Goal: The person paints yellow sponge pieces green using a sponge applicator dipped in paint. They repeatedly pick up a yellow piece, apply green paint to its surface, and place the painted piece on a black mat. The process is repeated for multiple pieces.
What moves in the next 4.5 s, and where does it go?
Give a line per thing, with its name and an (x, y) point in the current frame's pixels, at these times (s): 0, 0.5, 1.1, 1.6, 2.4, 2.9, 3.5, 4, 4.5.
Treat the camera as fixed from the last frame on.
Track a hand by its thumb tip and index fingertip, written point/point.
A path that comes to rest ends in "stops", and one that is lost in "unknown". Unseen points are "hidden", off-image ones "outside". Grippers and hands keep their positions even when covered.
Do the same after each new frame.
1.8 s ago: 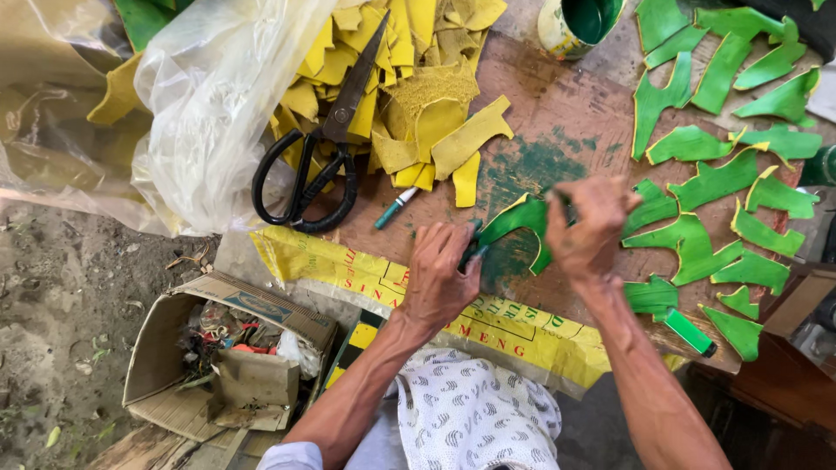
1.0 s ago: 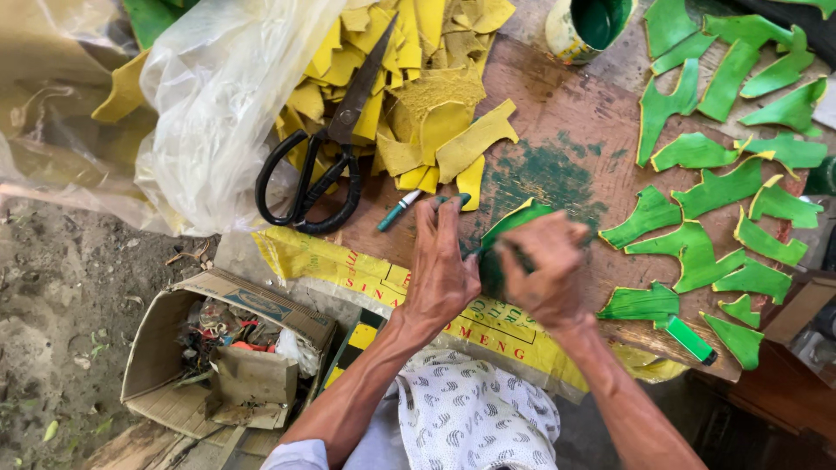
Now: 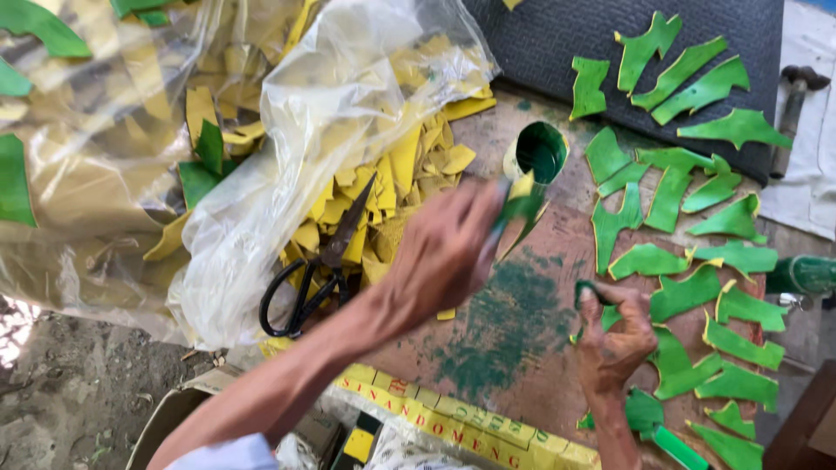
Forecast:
green-soaked sponge applicator: (584, 291) (564, 303) (535, 309) (490, 325) (492, 336) (550, 320) (537, 332) (508, 316) (491, 342)
branched green piece with yellow tip: (522, 206) outside (521, 11) (521, 11) (521, 11) (521, 11) (521, 11) hidden hidden
small tapered green piece: (209, 144) (209, 144) (209, 144) (205, 152) (198, 163) (408, 327) (493, 323) stops
left hand: (493, 235)/(499, 186) outside outside (182, 101)/(183, 77) (173, 146)/(195, 138) (387, 303)/(413, 292) (464, 340)/(467, 331) (470, 349)/(469, 332) (451, 350)/(450, 317)
right hand: (584, 293)/(590, 288) (561, 301)/(572, 294) (537, 309)/(544, 301) (491, 324)/(496, 317) (493, 336)/(498, 327) (548, 320)/(555, 318) (541, 331)/(544, 322) (507, 317)/(510, 312) (489, 340)/(491, 333)

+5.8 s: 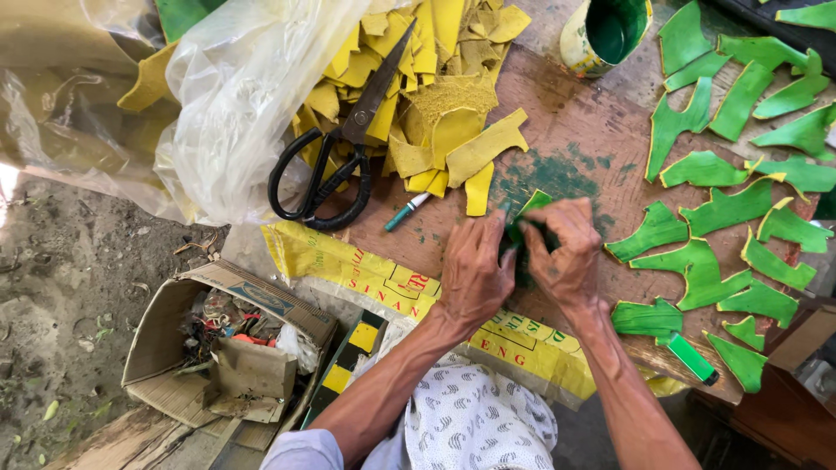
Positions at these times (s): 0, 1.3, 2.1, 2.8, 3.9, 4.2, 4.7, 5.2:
green-soaked sponge applicator: (533, 228) (553, 231) (619, 148) (609, 190) (649, 197) (638, 184) (615, 195) (630, 234)
small tapered green piece: (533, 208) (534, 213) (538, 212) hidden outside outside outside hidden
U-shaped green piece: outside outside outside outside outside outside outside (535, 243)
left hand: (512, 252)/(503, 209) (517, 252)/(508, 225) (515, 251)/(504, 223) outside outside outside outside (577, 179)/(598, 170)
right hand: (526, 221)/(530, 216) (551, 207)/(557, 207) (606, 159)/(609, 163) (609, 189)/(618, 185) (649, 190)/(651, 197) (643, 183)/(647, 184) (616, 191)/(623, 189) (635, 232)/(644, 226)

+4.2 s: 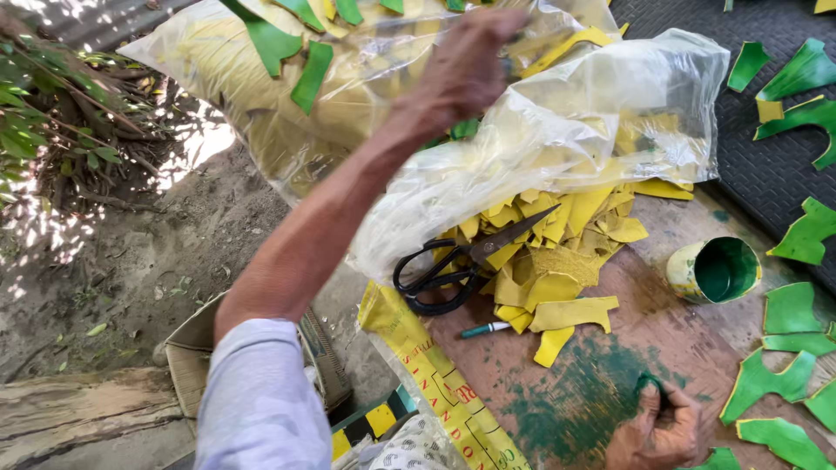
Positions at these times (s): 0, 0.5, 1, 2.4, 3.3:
green-soaked sponge applicator: (648, 385) (621, 384) (621, 427) (586, 410) (649, 346)
U-shaped green piece: (381, 80) (423, 63) (529, 390) (552, 375) (573, 344)
left hand: (488, 61)/(532, 20) (370, 49)/(385, 56) (585, 353)/(605, 354) (530, 364)/(545, 348) (533, 335)/(548, 325)
right hand: (652, 386)/(657, 389) (623, 381)/(631, 382) (626, 427)/(636, 426) (579, 407)/(589, 406) (663, 357)/(664, 344)

